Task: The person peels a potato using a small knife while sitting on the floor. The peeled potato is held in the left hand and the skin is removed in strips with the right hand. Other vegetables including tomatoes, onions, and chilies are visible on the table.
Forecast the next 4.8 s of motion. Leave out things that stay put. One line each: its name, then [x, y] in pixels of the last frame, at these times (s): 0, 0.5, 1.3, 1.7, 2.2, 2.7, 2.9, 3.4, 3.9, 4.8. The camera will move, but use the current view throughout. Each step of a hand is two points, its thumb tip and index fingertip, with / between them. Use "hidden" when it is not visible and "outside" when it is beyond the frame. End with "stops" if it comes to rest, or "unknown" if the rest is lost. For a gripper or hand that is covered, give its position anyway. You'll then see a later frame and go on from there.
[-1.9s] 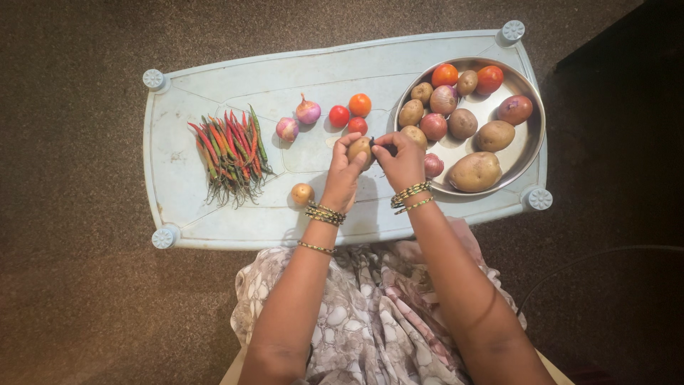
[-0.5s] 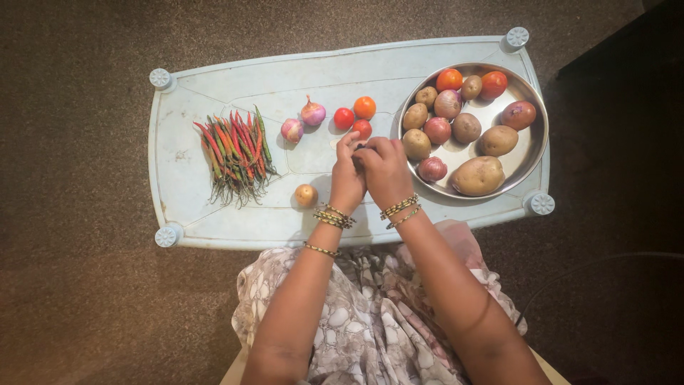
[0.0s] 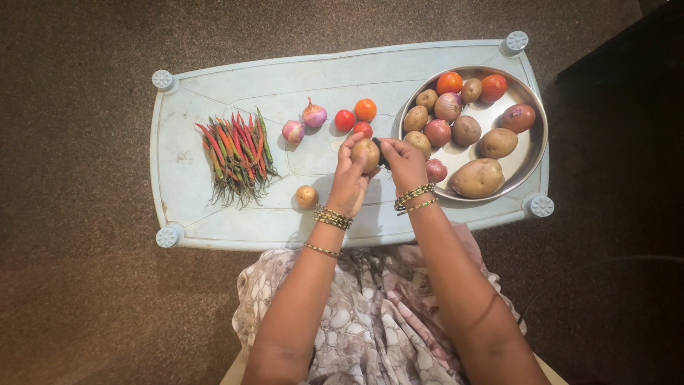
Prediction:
small brown potato: [366, 155] [357, 156] [366, 164] [369, 150] [386, 161] [364, 149] [361, 148] [386, 163] [359, 148] [382, 161]
small black peeling tool: [381, 151] [372, 160] [366, 155] [364, 160] [394, 142] [362, 159] [358, 161] [396, 147] [361, 157] [392, 146]
left hand: [361, 151]/[361, 134] [355, 149]/[354, 138] [354, 145]/[359, 137] [353, 142]/[369, 135] [378, 149]/[386, 141] [350, 144]/[362, 136] [345, 144]/[359, 136] [381, 156]/[385, 145] [346, 146]/[353, 136] [379, 155]/[383, 146]
right hand: [385, 143]/[378, 141] [374, 153]/[374, 148] [371, 166]/[369, 154] [369, 173]/[362, 163] [398, 141]/[395, 135] [365, 169]/[365, 162] [359, 173]/[356, 166] [399, 145]/[397, 141] [363, 168]/[362, 160] [395, 142]/[393, 137]

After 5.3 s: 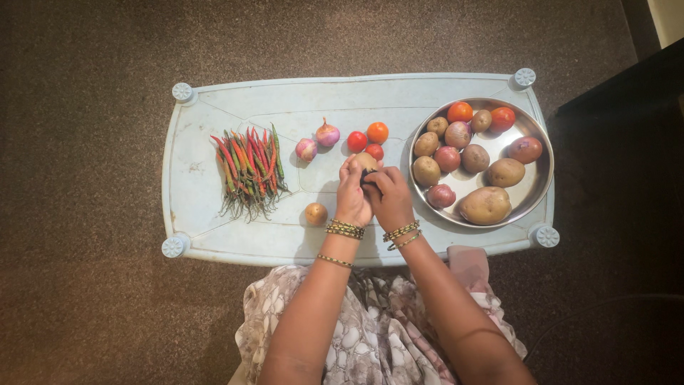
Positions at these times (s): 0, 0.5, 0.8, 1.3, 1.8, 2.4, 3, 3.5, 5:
small brown potato: [364, 165] [372, 170] [391, 182] [363, 167] [369, 179] [376, 182] [360, 171] [380, 183] [385, 180]
small black peeling tool: [368, 175] [385, 169] [399, 167] [364, 176] [375, 167] [379, 165] [357, 188] [381, 166] [394, 165]
left hand: [353, 163]/[356, 155] [361, 165]/[367, 155] [385, 171]/[392, 166] [348, 164]/[358, 156] [357, 160]/[365, 160] [366, 167]/[373, 163] [345, 163]/[359, 163] [369, 167]/[380, 165] [388, 178]/[386, 168]
right hand: [367, 186]/[369, 179] [389, 170]/[392, 166] [403, 162]/[399, 161] [367, 189]/[366, 180] [378, 174]/[377, 165] [383, 170]/[382, 161] [366, 196]/[360, 192] [386, 170]/[384, 163] [398, 163]/[396, 157]

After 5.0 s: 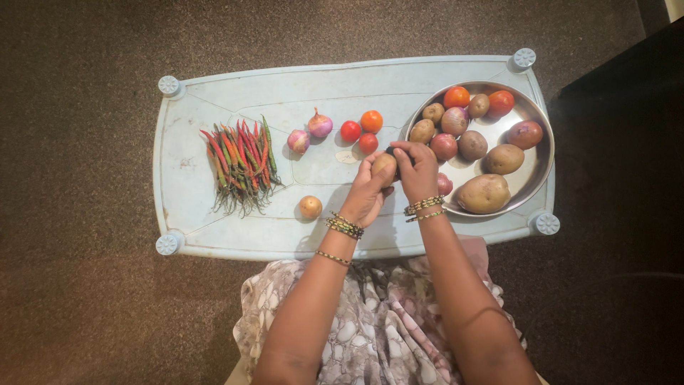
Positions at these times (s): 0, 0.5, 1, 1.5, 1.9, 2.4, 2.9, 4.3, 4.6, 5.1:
small brown potato: [384, 169] [370, 163] [358, 155] [381, 167] [372, 164] [357, 155] [376, 167] stops
small black peeling tool: [392, 153] [380, 147] [354, 170] [388, 152] [384, 150] [362, 168] [385, 154] [384, 153] [398, 155] [382, 160]
left hand: [386, 167]/[384, 156] [360, 156]/[370, 146] [342, 151]/[355, 140] [375, 159]/[383, 144] [361, 154]/[370, 145] [340, 150]/[352, 141] [368, 155]/[377, 152] stops
right hand: [397, 151]/[394, 145] [382, 160]/[381, 153] [364, 178]/[356, 172] [395, 153]/[388, 146] [387, 157]/[387, 150] [369, 174]/[365, 167] [391, 156]/[388, 150] [388, 158]/[386, 151] [398, 155]/[398, 145] [384, 163]/[384, 158]

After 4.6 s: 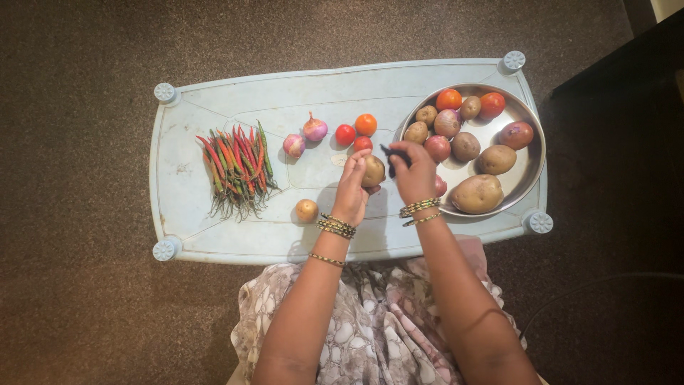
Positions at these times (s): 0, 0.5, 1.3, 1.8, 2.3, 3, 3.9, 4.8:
small brown potato: [372, 171] [372, 175] [355, 161] [382, 176] [359, 161] [375, 174] [351, 160] [371, 173]
small black peeling tool: [393, 157] [377, 162] [355, 171] [386, 157] [357, 166] [379, 154] [353, 175] [371, 158]
left hand: [359, 160]/[369, 152] [363, 162]/[369, 154] [343, 156]/[351, 148] [382, 169]/[379, 157] [344, 155]/[355, 146] [377, 167]/[376, 155] [336, 155]/[349, 145] [358, 162]/[365, 151]
right hand: [393, 157]/[393, 147] [380, 165]/[380, 160] [359, 182]/[354, 175] [390, 156]/[385, 155] [362, 176]/[360, 169] [386, 155]/[383, 149] [356, 183]/[351, 178] [378, 164]/[377, 157]

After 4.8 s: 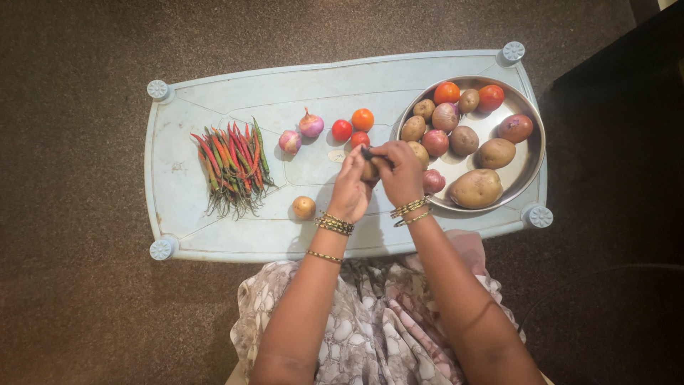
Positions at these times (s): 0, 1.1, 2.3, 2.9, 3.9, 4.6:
small brown potato: [370, 169] [377, 171] [374, 169] [353, 157] [375, 171] [355, 157]
small black peeling tool: [369, 154] [384, 153] [376, 152] [357, 163] [378, 153] [356, 164]
left hand: [357, 159]/[363, 147] [374, 163]/[375, 151] [363, 159]/[369, 146] [340, 153]/[346, 143] [373, 163]/[373, 150] [338, 154]/[350, 147]
right hand: [376, 160]/[375, 153] [389, 151]/[390, 143] [383, 152]/[382, 145] [366, 165]/[364, 157] [388, 151]/[385, 145] [357, 176]/[351, 168]

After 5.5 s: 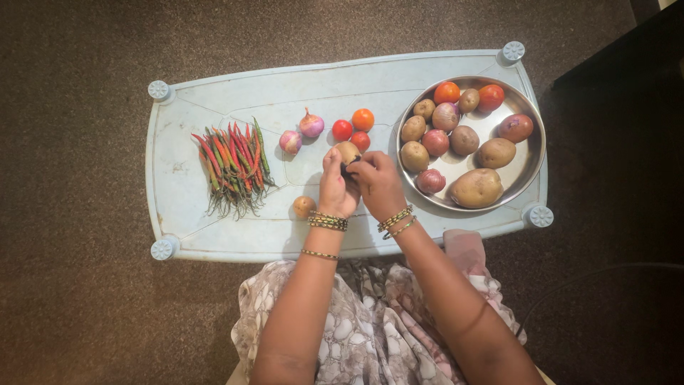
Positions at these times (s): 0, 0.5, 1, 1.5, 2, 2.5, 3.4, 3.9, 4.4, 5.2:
small brown potato: [347, 155] [368, 165] [354, 154] [356, 154] [373, 163] [356, 154] [374, 166] [356, 153] [351, 152] [374, 164]
small black peeling tool: [348, 169] [376, 154] [355, 165] [356, 167] [382, 148] [359, 165] [381, 151] [365, 163] [353, 168] [380, 148]
left hand: [332, 149]/[344, 146] [362, 156]/[367, 148] [340, 151]/[348, 143] [342, 151]/[350, 143] [372, 159]/[370, 147] [341, 149]/[351, 139] [376, 160]/[374, 147] [351, 152]/[357, 139] [342, 149]/[352, 141] [365, 156]/[371, 143]
right hand: [356, 176]/[351, 169] [382, 152]/[379, 145] [364, 168]/[360, 159] [363, 167]/[360, 159] [389, 146]/[383, 144] [366, 165]/[365, 157] [388, 148]/[385, 143] [370, 160]/[369, 153] [359, 170]/[357, 161] [387, 150]/[386, 144]

